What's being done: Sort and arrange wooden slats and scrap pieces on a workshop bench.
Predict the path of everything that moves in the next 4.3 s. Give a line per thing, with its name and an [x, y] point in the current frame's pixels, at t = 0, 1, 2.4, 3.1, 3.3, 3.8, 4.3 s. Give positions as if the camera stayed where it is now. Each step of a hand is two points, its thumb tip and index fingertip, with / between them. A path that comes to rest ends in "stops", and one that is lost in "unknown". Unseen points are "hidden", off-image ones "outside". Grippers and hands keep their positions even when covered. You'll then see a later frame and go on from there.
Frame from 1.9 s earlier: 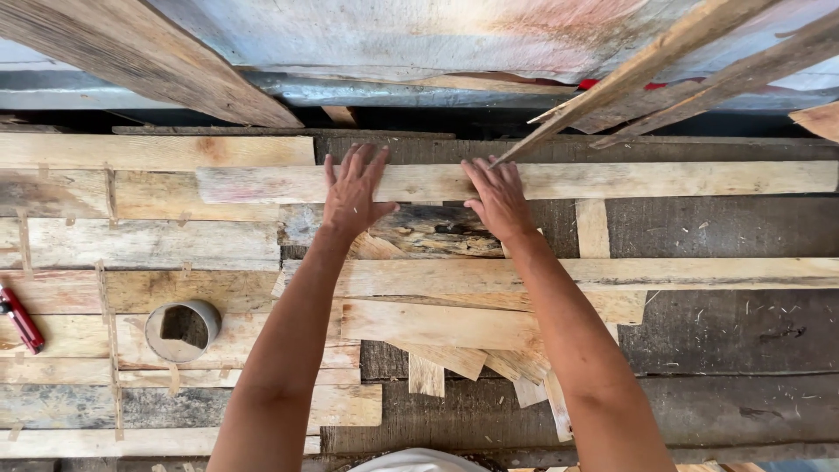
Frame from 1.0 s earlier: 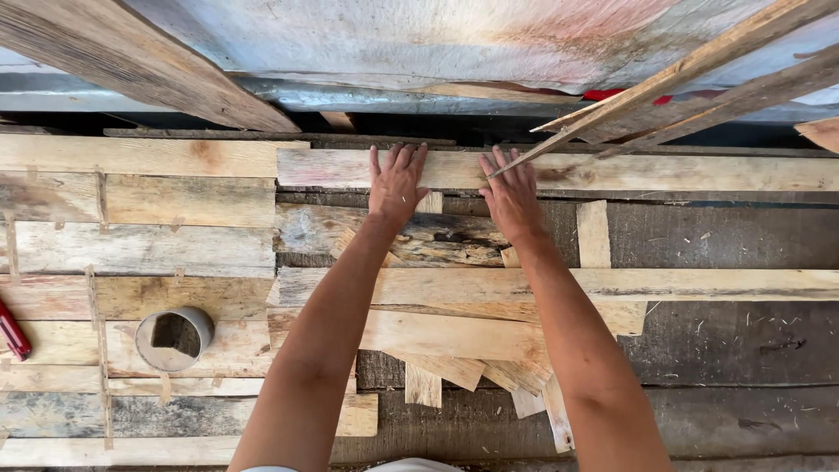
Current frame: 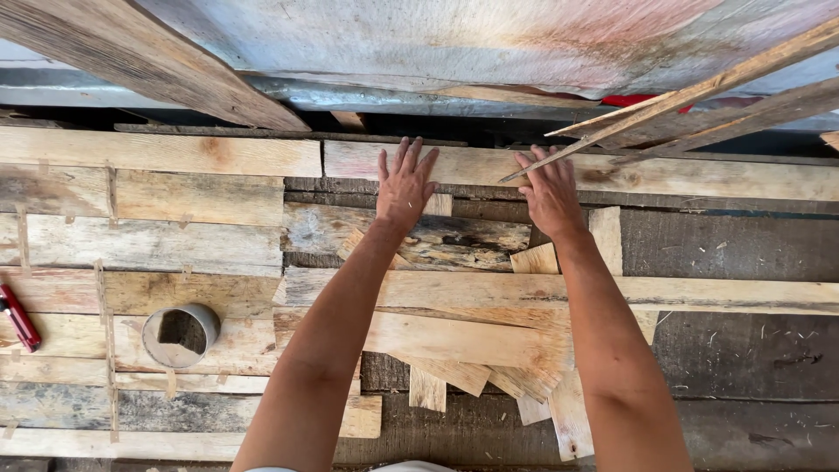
left hand: [435, 182]/[436, 147] [359, 176]/[342, 147] [334, 180]/[328, 153] [334, 189]/[328, 163] stops
right hand: [521, 188]/[520, 152] [510, 186]/[511, 151] [511, 183]/[505, 150] [510, 183]/[508, 153] [508, 183]/[508, 151] [463, 204]/[458, 191] [431, 236]/[435, 218]

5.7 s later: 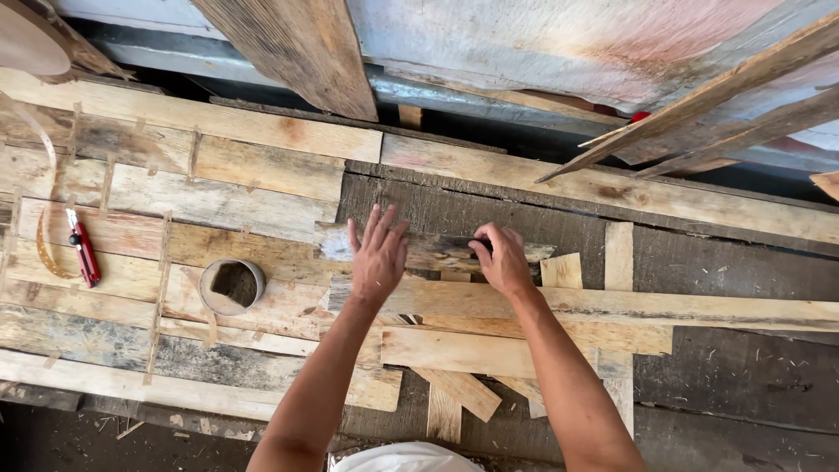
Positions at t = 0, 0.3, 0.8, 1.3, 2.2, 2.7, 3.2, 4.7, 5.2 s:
short black-stained slat: [435, 252] [436, 221] [456, 201] [453, 198] stops
left hand: [402, 238]/[404, 221] [420, 239]/[412, 206] [422, 238]/[422, 200] [423, 228]/[421, 195] [424, 226]/[422, 194] [424, 222]/[422, 191] [423, 218]/[422, 190] [421, 218]/[419, 189] [415, 214]/[420, 189]
right hand: [469, 245]/[478, 236] [470, 212]/[477, 206] [486, 193]/[491, 184] [472, 234]/[484, 176] [475, 227]/[485, 174] [474, 222]/[484, 175] [472, 225]/[485, 179] [501, 226]/[552, 196] [516, 222]/[552, 197]

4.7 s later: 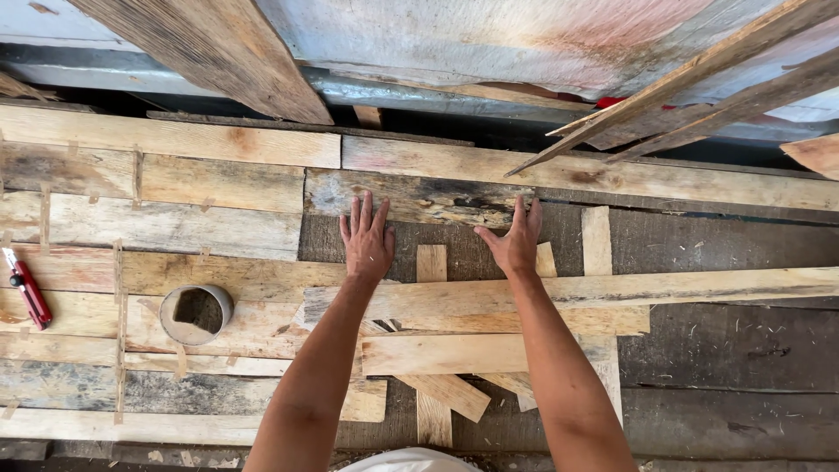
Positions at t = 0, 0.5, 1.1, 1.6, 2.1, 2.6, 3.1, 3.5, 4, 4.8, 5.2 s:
long pale slat with gray end: [583, 291] [583, 291] [584, 307] [565, 321] [550, 347] [544, 334] [548, 309] stops
narrow pale slat: [600, 319] [600, 319] [600, 319] [600, 319] [600, 319] [600, 319] [600, 319] [600, 319] [600, 319] [581, 320] [587, 309]
short narrow grainy scrap: [433, 345] [433, 345] [433, 345] [433, 345] [433, 345] [433, 345] [433, 345] [433, 345] [437, 355] [454, 345] [469, 358]
broad tan scrap slat: [400, 359] [400, 359] [400, 359] [400, 359] [400, 359] [400, 359] [388, 358] [388, 358] [407, 377] [423, 367] [433, 384]
left hand: [389, 228]/[385, 198] [383, 224]/[386, 198] [418, 323]/[405, 274] [393, 342]/[388, 298] [365, 367]/[369, 347] [366, 353]/[365, 334] [407, 408]/[411, 393] [404, 414]/[427, 393] [442, 429]/[444, 398] [480, 404]/[468, 379] [495, 405]/[485, 384]
right hand: [474, 229]/[523, 193] [489, 223]/[524, 193] [481, 298]/[495, 266] [477, 342]/[488, 301] [456, 371]/[467, 344] [491, 375]/[505, 357] [439, 423]/[453, 392] [448, 405]/[456, 377] [482, 426]/[484, 408] [583, 409]/[598, 385] [603, 373]/[615, 355]

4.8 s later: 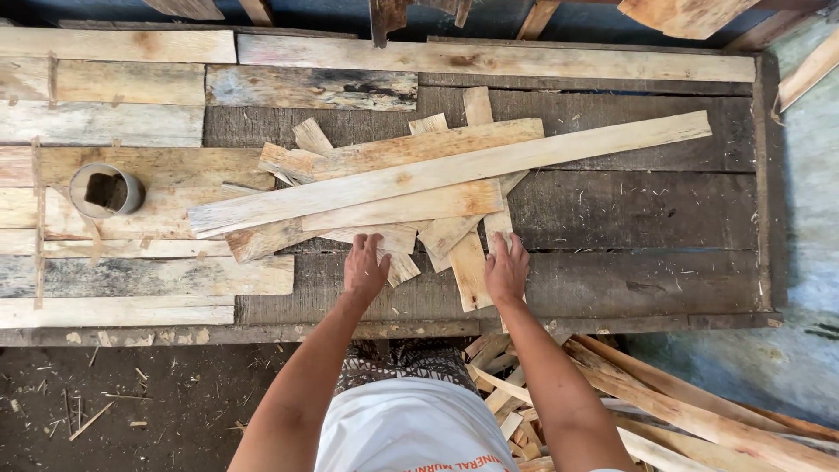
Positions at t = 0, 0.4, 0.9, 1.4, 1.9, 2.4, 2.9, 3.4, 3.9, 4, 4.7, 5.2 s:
long pale slat with gray end: [448, 172] [448, 172] [470, 163] [459, 185] [429, 242] [408, 284] [417, 293] [450, 295] [459, 295] [460, 295] [464, 295] [474, 296]
narrow pale slat: [493, 199] [493, 180] [487, 166] stops
yellowish scrap slat: [455, 212] [455, 212] [455, 212] [455, 212] [455, 212] [455, 212] [455, 212] [440, 194] [442, 190] [448, 186] stops
short narrow grainy scrap: [357, 202] [361, 194] [346, 183] stops
broad tan scrap slat: [328, 223] [328, 219] [304, 207] stops
left hand: [388, 258]/[376, 238] [392, 243]/[383, 228] [382, 205]/[373, 176] [370, 221]/[356, 183] [349, 265]/[334, 227] [338, 305]/[324, 267] [342, 314]/[332, 278] [361, 314]/[356, 278] [368, 314]/[363, 278] [369, 315]/[364, 279] [372, 315]/[365, 279] [378, 311]/[371, 275]
right hand: [486, 257]/[497, 233] [499, 220]/[506, 198] [444, 187]/[439, 146] [433, 209]/[431, 166] [416, 264]/[418, 226] [405, 306]/[406, 268] [410, 316]/[414, 277] [444, 276]/[466, 250] [463, 272]/[485, 233] [482, 262]/[500, 226] [476, 263]/[493, 242] [454, 278]/[465, 252]

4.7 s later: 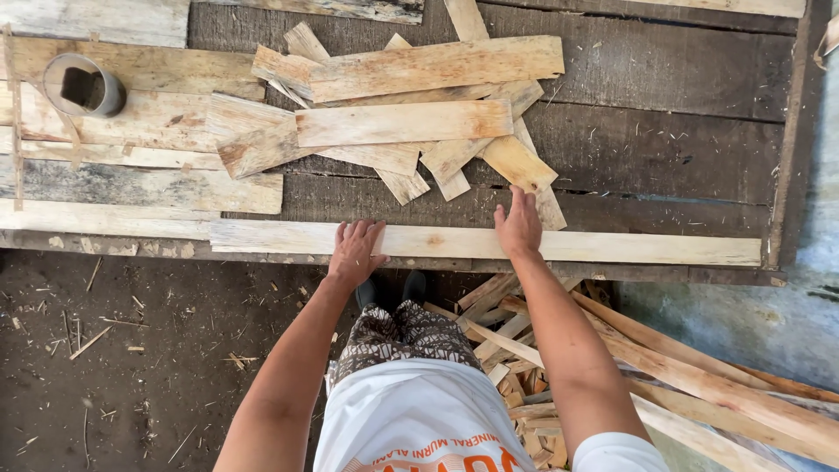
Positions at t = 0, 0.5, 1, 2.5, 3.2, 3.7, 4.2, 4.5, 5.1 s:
long pale slat with gray end: [482, 244] [493, 245] [502, 245] [508, 241] [510, 242] [510, 244] [514, 239] [520, 241] [527, 244]
left hand: [386, 259]/[380, 222] [393, 256]/[387, 218] [401, 254]/[396, 215] [384, 241]/[378, 211] [383, 237]/[382, 211] [387, 243]/[382, 215] stops
right hand: [497, 208]/[516, 187] [474, 222]/[487, 195] [441, 252]/[450, 218] [446, 247]/[455, 218] [448, 243]/[455, 221] [454, 240]/[456, 224] [454, 239]/[460, 221] [458, 229]/[462, 222] [462, 224]/[465, 223]

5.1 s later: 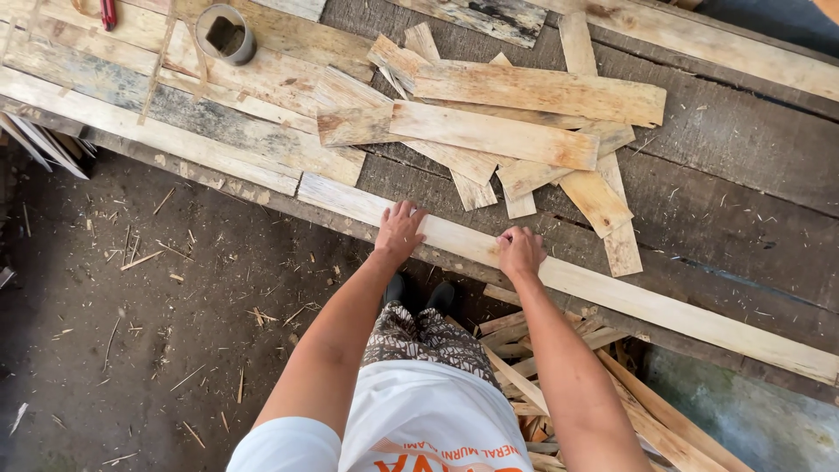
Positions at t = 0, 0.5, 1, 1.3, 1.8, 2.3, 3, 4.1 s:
long pale slat with gray end: [558, 274] [558, 273] [559, 275] [556, 274] [531, 265] [510, 250] [498, 231] [485, 225]
left hand: [424, 238]/[425, 210] [425, 235]/[424, 211] [421, 235]/[423, 210] [417, 235]/[417, 212] [369, 209]/[369, 192] [347, 207]/[342, 189] [341, 201]/[339, 185] [342, 201]/[339, 184]
right hand: [498, 239]/[502, 239] [500, 240]/[503, 240] [496, 241]/[501, 239] [493, 241]/[499, 238] [458, 224]/[465, 220] [365, 190]/[369, 186] [356, 169]/[364, 179] [369, 156]/[375, 159]

